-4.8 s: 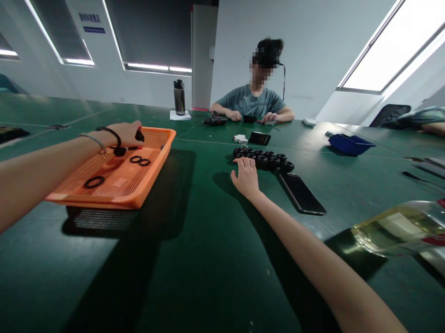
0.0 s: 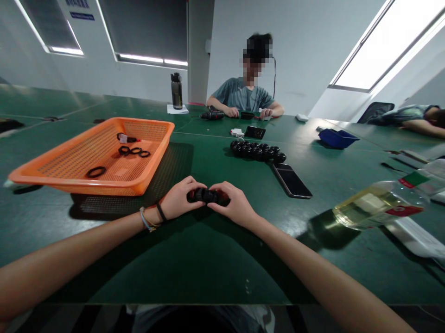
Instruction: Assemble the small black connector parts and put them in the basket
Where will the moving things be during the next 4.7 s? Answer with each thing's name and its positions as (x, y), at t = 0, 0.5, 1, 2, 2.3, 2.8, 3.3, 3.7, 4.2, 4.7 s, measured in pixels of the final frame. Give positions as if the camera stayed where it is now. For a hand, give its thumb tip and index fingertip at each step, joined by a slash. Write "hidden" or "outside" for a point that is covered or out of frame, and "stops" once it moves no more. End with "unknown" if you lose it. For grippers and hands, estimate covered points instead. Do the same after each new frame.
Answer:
left hand: (204, 203)/(207, 190) (207, 203)/(206, 191) (205, 202)/(207, 187) (204, 200)/(197, 191) (205, 197)/(200, 197) (205, 198)/(194, 206) (203, 199)/(194, 207) (202, 199)/(194, 207) (204, 198)/(195, 206) (202, 195)/(197, 202)

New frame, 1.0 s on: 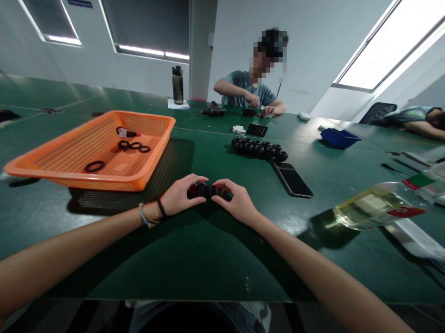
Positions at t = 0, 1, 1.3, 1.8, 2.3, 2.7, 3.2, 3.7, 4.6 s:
left hand: (206, 199)/(208, 183) (205, 196)/(198, 187) (206, 194)/(201, 194) (206, 195)/(195, 203) (203, 196)/(194, 204) (202, 195)/(195, 203) (205, 195)/(195, 202) stops

